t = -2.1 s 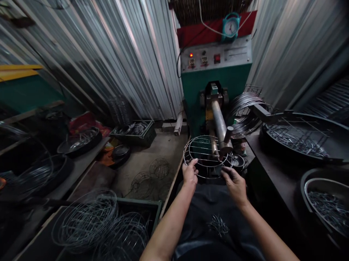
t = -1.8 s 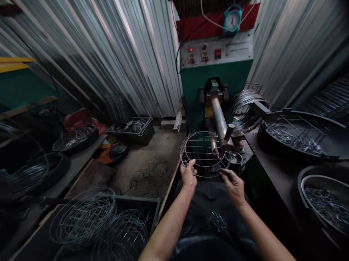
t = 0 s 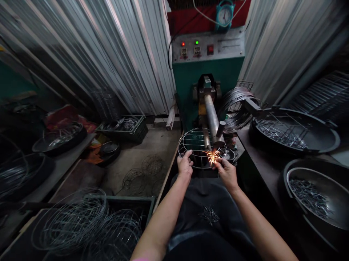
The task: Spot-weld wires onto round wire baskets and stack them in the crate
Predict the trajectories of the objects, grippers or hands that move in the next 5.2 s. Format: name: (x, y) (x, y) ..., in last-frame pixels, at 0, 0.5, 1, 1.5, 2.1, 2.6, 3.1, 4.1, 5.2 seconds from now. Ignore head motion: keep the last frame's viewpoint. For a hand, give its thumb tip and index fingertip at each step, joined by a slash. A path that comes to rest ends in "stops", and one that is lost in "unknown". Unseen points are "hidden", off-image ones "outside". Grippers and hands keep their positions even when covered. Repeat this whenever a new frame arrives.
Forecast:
left hand: (192, 150)/(186, 154) (192, 150)/(185, 155) (191, 201)/(185, 187) (192, 221)/(193, 205) (175, 158)/(172, 156) (186, 141)/(182, 145) (184, 146)/(180, 148) (191, 147)/(184, 150) (191, 148)/(186, 151)
right hand: (215, 160)/(214, 160) (215, 159)/(214, 157) (228, 212)/(226, 209) (212, 216)/(213, 213) (220, 212)/(216, 213) (224, 213)/(224, 214) (225, 211)/(224, 211) (212, 164)/(209, 163) (214, 159)/(212, 159)

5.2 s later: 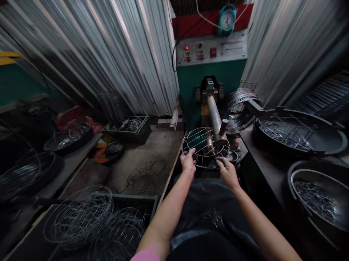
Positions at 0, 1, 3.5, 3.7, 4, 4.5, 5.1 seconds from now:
round wire basket: (205, 148) (206, 151) hidden (211, 153) (210, 157) (211, 163) (212, 166)
right hand: (216, 160)/(214, 160) (237, 193)/(234, 192) (233, 195)/(232, 190) (233, 195)/(232, 191) (235, 188)/(234, 185) (220, 162)/(219, 164) (219, 160)/(218, 163)

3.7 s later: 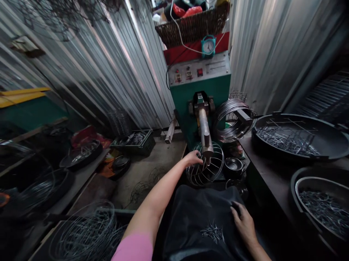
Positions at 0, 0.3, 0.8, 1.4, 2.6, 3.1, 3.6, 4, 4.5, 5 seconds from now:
round wire basket: (205, 163) (206, 167) (206, 173) (207, 176) (206, 177) (206, 178) (209, 178) stops
left hand: (203, 161)/(198, 154) (202, 170)/(199, 164) (207, 178)/(202, 170) (208, 179)/(204, 172) (207, 173)/(203, 173) (206, 172)/(206, 175) (207, 172)/(207, 175) (205, 172)/(206, 175) (206, 170)/(207, 175) (206, 190)/(204, 174)
right hand: (232, 207)/(231, 203) (233, 200)/(232, 197) (212, 173)/(213, 174) (211, 171)/(211, 173) (210, 169)/(212, 171) (210, 170)/(211, 172) (215, 177)/(215, 180) (214, 178)/(214, 180) (214, 177)/(214, 177) (220, 189)/(221, 191)

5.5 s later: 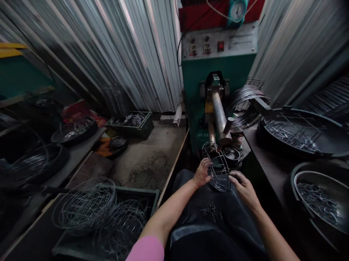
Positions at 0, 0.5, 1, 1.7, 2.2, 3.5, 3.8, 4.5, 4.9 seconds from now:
left hand: (212, 173)/(214, 163) (212, 168)/(211, 156) (212, 168)/(210, 156) (210, 169)/(209, 159) (211, 169)/(210, 159) (214, 162)/(208, 154) (214, 163)/(208, 155) (212, 158)/(208, 156) (211, 158)/(210, 158)
right hand: (229, 175)/(228, 175) (224, 160)/(222, 162) (224, 160)/(223, 163) (225, 160)/(226, 164) (227, 164)/(226, 164) (223, 155)/(223, 157) (227, 167)/(226, 167) (222, 155)/(221, 156) (224, 158)/(223, 161)

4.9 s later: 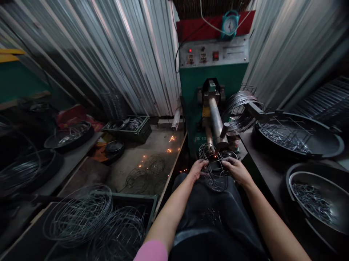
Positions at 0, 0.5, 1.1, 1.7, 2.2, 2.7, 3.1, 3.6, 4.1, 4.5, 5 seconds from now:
left hand: (209, 161)/(208, 161) (207, 160)/(206, 164) (207, 168)/(202, 159) (208, 176)/(211, 168) (207, 176)/(210, 167) (209, 175)/(211, 166) (208, 176)/(210, 167) (209, 172)/(210, 161) (212, 173)/(208, 157) (213, 174)/(206, 159) (212, 172)/(205, 155)
right hand: (222, 161)/(221, 163) (223, 166)/(222, 168) (225, 172)/(223, 171) (225, 175)/(225, 178) (223, 169)/(223, 173) (223, 168)/(223, 171) (225, 176)/(225, 180) (221, 163)/(221, 166) (221, 163)/(221, 166) (225, 172)/(224, 174) (224, 169)/(222, 169)

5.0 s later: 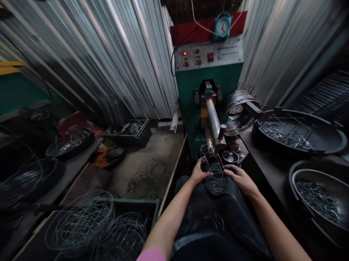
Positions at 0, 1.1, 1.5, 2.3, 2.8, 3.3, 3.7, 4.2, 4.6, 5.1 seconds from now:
left hand: (213, 173)/(205, 157) (211, 167)/(205, 158) (211, 166)/(205, 158) (210, 167)/(206, 162) (209, 164)/(205, 161) (210, 167)/(207, 162) stops
right hand: (224, 170)/(222, 170) (220, 163)/(219, 165) (219, 161)/(219, 163) (227, 174)/(226, 176) (225, 170)/(223, 171) (224, 175)/(224, 178) (225, 181)/(223, 183) (228, 177)/(226, 179) stops

